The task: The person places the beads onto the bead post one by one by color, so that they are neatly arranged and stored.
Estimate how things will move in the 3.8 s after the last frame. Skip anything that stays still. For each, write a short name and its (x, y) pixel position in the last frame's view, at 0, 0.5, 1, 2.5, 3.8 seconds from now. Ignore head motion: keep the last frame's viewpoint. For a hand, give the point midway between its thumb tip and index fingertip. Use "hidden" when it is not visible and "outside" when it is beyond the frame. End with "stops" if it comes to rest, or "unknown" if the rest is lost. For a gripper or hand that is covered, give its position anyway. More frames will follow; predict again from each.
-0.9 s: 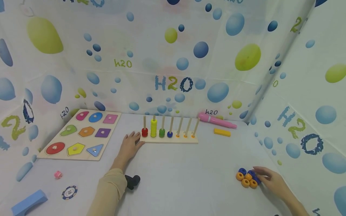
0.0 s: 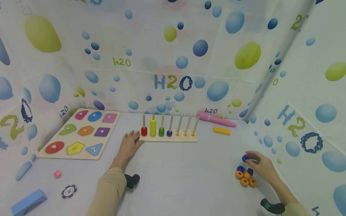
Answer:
blue wooden bead: (245, 158) (219, 138) (194, 122) (169, 131) (169, 131)
right hand: (241, 156) (216, 136) (191, 120) (170, 113) (233, 157)

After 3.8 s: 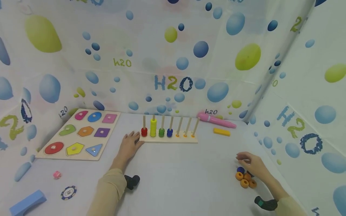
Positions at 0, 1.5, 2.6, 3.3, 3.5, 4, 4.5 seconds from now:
blue wooden bead: (250, 173) (243, 155) (192, 129) (173, 116) (173, 115) (170, 128) (170, 128)
right hand: (233, 158) (237, 153) (186, 127) (168, 115) (168, 114) (169, 114) (177, 120)

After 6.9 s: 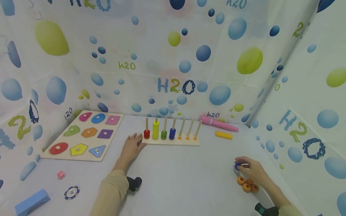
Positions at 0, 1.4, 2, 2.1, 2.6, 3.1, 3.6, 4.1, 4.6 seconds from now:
blue wooden bead: (238, 166) (176, 119) (173, 127) stops
right hand: (232, 163) (171, 116) (172, 115) (173, 116) (186, 122) (209, 139) (235, 163) (247, 178) (246, 183)

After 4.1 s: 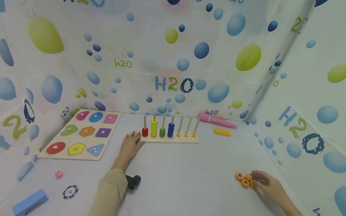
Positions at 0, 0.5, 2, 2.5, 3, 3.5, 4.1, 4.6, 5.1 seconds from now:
orange wooden bead: (252, 184) (253, 183) (197, 129) (184, 118) (182, 116) (178, 135) stops
right hand: (247, 176) (245, 180) (191, 128) (178, 116) (177, 114) (189, 119) (211, 146) (233, 165) (240, 179)

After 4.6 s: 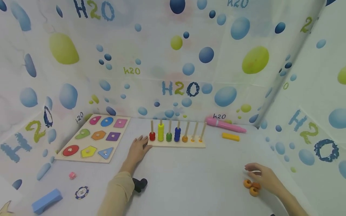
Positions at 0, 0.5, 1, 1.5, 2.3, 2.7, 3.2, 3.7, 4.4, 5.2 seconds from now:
orange wooden bead: (256, 185) (256, 187) (255, 186) (245, 167) (196, 125) (191, 118) (185, 131) (185, 136) stops
right hand: (241, 170) (248, 185) (249, 182) (238, 162) (190, 123) (184, 118) (183, 118) (187, 123) (222, 151) (246, 185)

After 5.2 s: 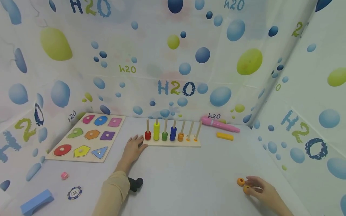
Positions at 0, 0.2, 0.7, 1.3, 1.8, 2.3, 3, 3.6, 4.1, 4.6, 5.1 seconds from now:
orange wooden bead: (247, 190) (247, 190) (249, 182) (215, 154) (193, 130) (185, 120) (182, 132) stops
right hand: (241, 183) (241, 187) (242, 180) (209, 151) (187, 128) (180, 118) (182, 121) (204, 142) (221, 162) (234, 181) (232, 177)

